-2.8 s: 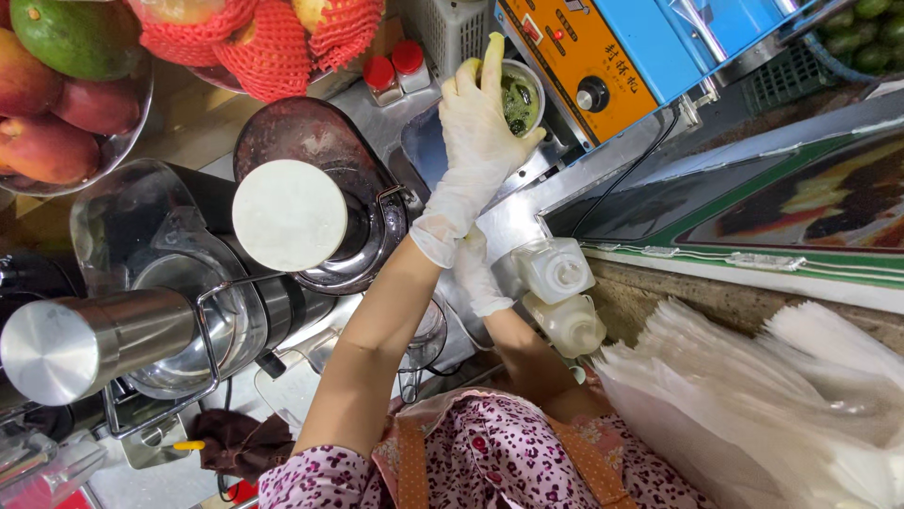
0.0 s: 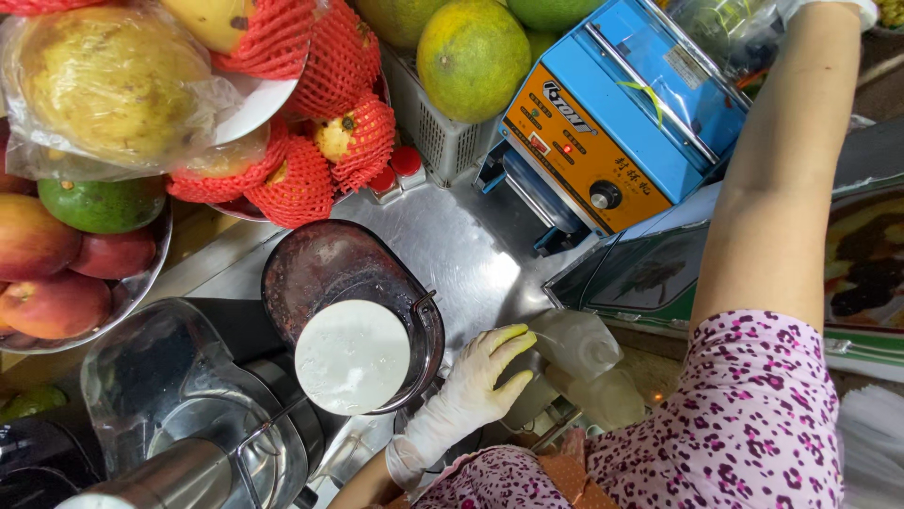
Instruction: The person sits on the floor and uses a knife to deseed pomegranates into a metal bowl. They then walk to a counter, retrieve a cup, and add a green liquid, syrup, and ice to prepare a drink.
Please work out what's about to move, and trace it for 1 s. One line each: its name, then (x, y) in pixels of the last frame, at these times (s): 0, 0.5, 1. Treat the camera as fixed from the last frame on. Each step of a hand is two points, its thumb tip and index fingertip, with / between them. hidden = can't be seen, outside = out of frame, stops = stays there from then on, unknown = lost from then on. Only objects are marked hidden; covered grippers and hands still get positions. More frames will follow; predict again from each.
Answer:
left hand: (525, 378)/(529, 337) (509, 404)/(515, 364) (463, 468)/(466, 437)

